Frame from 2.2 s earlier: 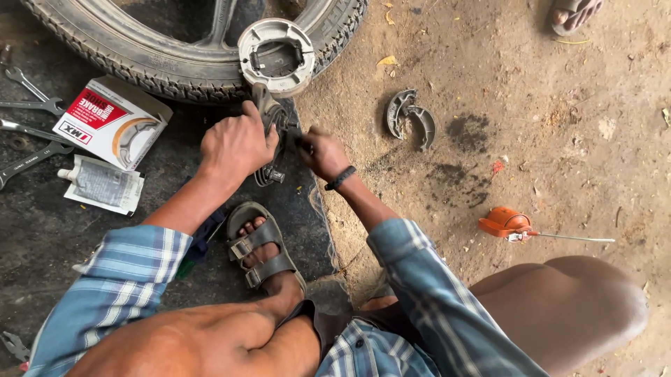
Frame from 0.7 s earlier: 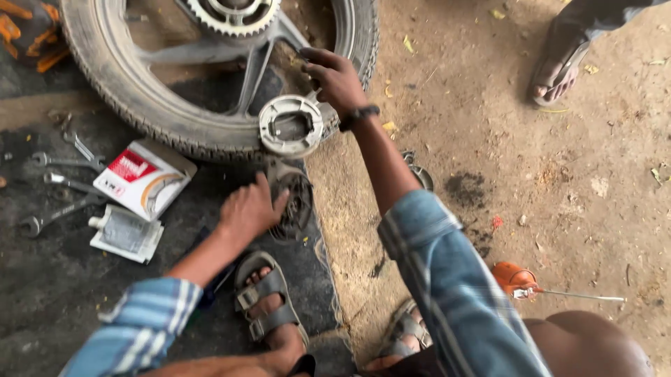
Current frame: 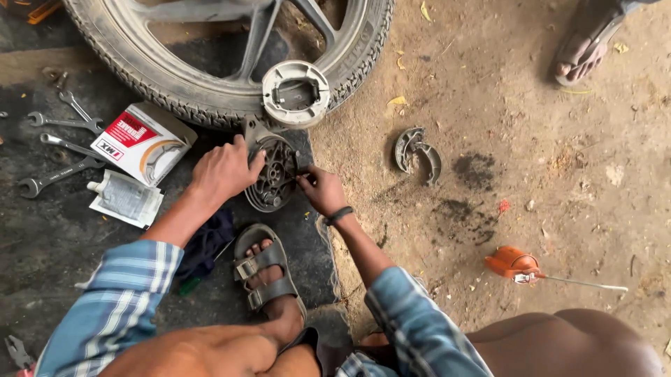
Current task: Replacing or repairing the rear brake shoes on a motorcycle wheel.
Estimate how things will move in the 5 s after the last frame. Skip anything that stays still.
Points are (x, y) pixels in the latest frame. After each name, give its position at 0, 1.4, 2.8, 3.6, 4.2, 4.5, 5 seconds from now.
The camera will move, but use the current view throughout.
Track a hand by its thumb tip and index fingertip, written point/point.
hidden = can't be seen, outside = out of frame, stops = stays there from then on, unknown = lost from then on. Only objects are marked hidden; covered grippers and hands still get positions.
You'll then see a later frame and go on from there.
small thin metal scraper: (297, 179) (286, 190) hidden (297, 186) (296, 196) (300, 188) (293, 202)
left hand: (262, 153)/(237, 148) (273, 161)/(247, 156) (279, 160)/(251, 148) stops
right hand: (297, 179)/(298, 174) (295, 184)/(296, 179) (284, 198)/(282, 191) (305, 190)/(300, 185) (299, 195)/(297, 192) stops

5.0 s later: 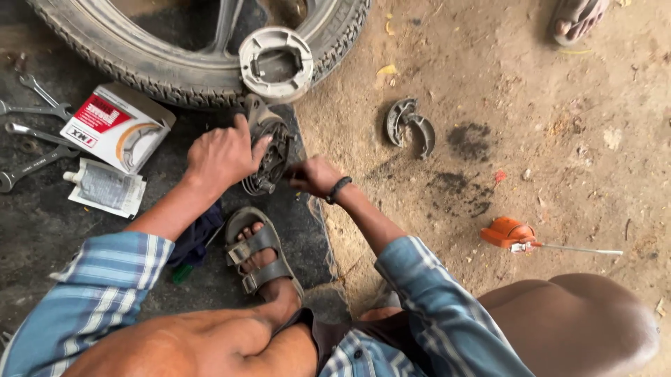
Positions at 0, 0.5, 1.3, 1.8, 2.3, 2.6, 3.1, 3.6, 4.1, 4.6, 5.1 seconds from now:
round metal brake backing plate: (268, 153) (267, 145) (265, 150) (261, 148) (262, 149) (264, 150) (264, 150) (341, 124) (363, 132) (264, 147) (258, 168)
dark blue rag: (196, 238) (196, 238) (196, 238) (196, 238) (196, 238) (196, 238) (196, 238) (196, 238) (196, 238) (196, 238) (172, 214)
small thin metal scraper: (287, 174) (298, 137) (287, 142) (282, 155) (284, 145) (285, 154) (373, 119) (416, 106) (420, 111) (352, 120) (336, 130)
left hand: (267, 134)/(234, 112) (264, 131)/(234, 123) (267, 131)/(237, 126) (263, 129)/(231, 125) (262, 130)/(233, 129) (265, 128)/(233, 119) (257, 161)/(230, 141) (290, 155)/(299, 106) (306, 118)/(328, 94) (254, 166)/(257, 183) (200, 212)/(165, 201)
right hand: (293, 170)/(292, 165) (300, 143)/(298, 138) (299, 144)/(295, 138) (294, 155)/(293, 148) (296, 154)/(295, 148) (294, 154)/(290, 147) (375, 120)/(371, 117) (415, 105)/(411, 111) (420, 111)/(414, 118) (349, 126)/(352, 107) (337, 132)/(344, 116)

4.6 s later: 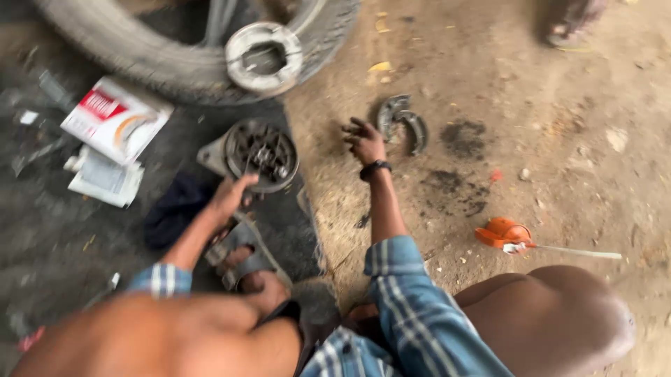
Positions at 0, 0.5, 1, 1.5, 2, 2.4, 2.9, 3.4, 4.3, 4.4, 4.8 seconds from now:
round metal brake backing plate: (260, 156) (251, 178) stops
new silver brake shoe pair with springs: (263, 58) (263, 58) (263, 58) (263, 58) (263, 58) (263, 58) (263, 58) (302, 103) (276, 261) (276, 247) (273, 205)
dark blue rag: (176, 209) (170, 219) (210, 241) (192, 237) (273, 234) (276, 208) (249, 256) (229, 268) (193, 332) stops
small thin metal scraper: (347, 130) (336, 139) (386, 190) stops
left hand: (256, 174)/(258, 190) (203, 218)/(170, 208) (216, 231)/(214, 223) (185, 238)/(177, 227) (249, 185)/(225, 162) (244, 202)/(246, 186) (230, 261)/(197, 240) (264, 247)/(249, 236) (257, 209)/(277, 175) (272, 189)/(288, 179) (252, 179)/(268, 183)
right hand: (349, 135)/(352, 117) (337, 142)/(344, 126) (231, 242)/(236, 206) (244, 218)/(249, 198) (242, 196)/(238, 172) (240, 214)/(231, 195) (329, 98)/(326, 104) (332, 91)/(338, 92) (300, 179)/(296, 178) (308, 157)/(287, 170) (314, 161)/(315, 159)

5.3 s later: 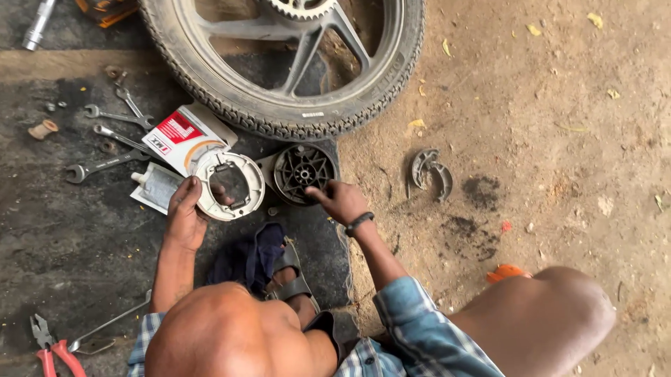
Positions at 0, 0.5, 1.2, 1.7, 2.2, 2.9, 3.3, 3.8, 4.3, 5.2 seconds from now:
new silver brake shoe pair with springs: (228, 185) (254, 188) (330, 197) (326, 182) (317, 168) (314, 173) (313, 173) (311, 175) (312, 167) (320, 178)
left hand: (196, 179)/(212, 177) (226, 180)/(240, 178) (276, 181)/(296, 176) (293, 145)/(306, 159) (313, 150)/(308, 150) (304, 152)/(313, 156) (300, 157)/(306, 168) (300, 156)/(307, 160) (305, 156)/(310, 166) (316, 176)/(310, 163)
right hand: (311, 188)/(325, 199) (306, 200)/(324, 213) (321, 173)/(325, 170) (351, 147)/(322, 164) (316, 141)/(320, 148) (322, 150)/(317, 159) (318, 150)/(315, 163) (316, 152)/(315, 166) (323, 153)/(321, 167) (342, 153)/(334, 163)

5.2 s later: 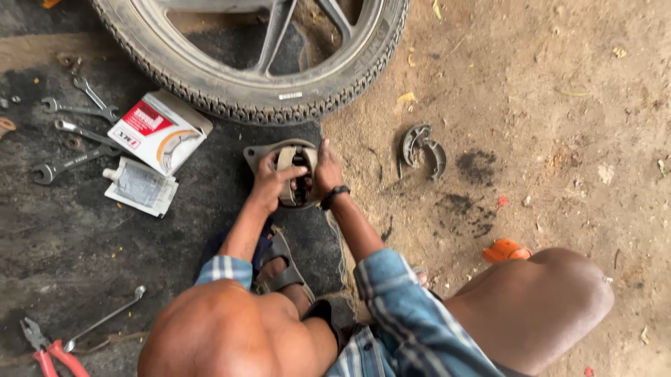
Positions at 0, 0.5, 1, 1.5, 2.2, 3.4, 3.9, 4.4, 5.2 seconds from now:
round metal brake backing plate: (292, 173) (290, 174) (288, 171) (287, 179) (276, 189) (184, 269) (160, 250) (132, 240) (118, 212)
new silver brake shoe pair with springs: (298, 174) (291, 172) (286, 169) (291, 185) (281, 193) (211, 234) (158, 245) (132, 242) (164, 177)
dark blue rag: (243, 247) (243, 247) (243, 247) (243, 247) (243, 247) (243, 247) (243, 247) (196, 277) (293, 107)
left hand: (302, 165)/(295, 150) (290, 169)/(274, 153) (273, 162)/(266, 163) (275, 187)/(263, 184) (251, 197)/(244, 186) (189, 254)/(195, 249) (133, 269)/(135, 263) (100, 267)/(103, 254) (132, 192)/(124, 179)
right hand: (328, 137)/(322, 148) (321, 133)/(306, 151) (321, 129)/(304, 149) (302, 193)/(316, 152) (307, 195)/(319, 156) (273, 151)/(269, 154) (356, 151)/(354, 150) (238, 287)/(219, 259) (296, 51)/(293, 43)

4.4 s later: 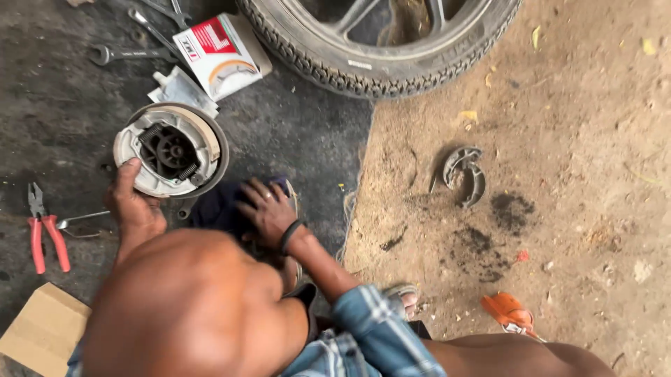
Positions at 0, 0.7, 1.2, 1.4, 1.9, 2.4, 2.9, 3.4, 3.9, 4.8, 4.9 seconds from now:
round metal brake backing plate: (177, 149) (229, 96) (116, 144) (144, 232) (201, 226) (121, 261) (198, 216) (228, 192) (218, 199) stops
new silver brake shoe pair with springs: (168, 152) (227, 101) (115, 152) (140, 234) (208, 236) (118, 267) (205, 223) (243, 197) (235, 204) (241, 198) (243, 198)
dark blue rag: (229, 206) (402, 73) (276, 99) stops
green-handled screwdriver: hidden (204, 257) (204, 257) (204, 257) (204, 257) (199, 253) (216, 131) outside (119, 36) (131, 147) (130, 146)
left hand: (132, 163)/(137, 153) (193, 103)/(188, 89) (60, 161)/(51, 134) (92, 249)/(87, 232) (175, 248)/(166, 230) (99, 291)/(82, 283) (181, 237)/(163, 221) (235, 217)/(202, 199) (227, 224)/(196, 209) (230, 217)/(196, 202) (231, 217)/(198, 203)
right hand: (247, 234)/(240, 200) (417, 25)/(412, 18) unknown

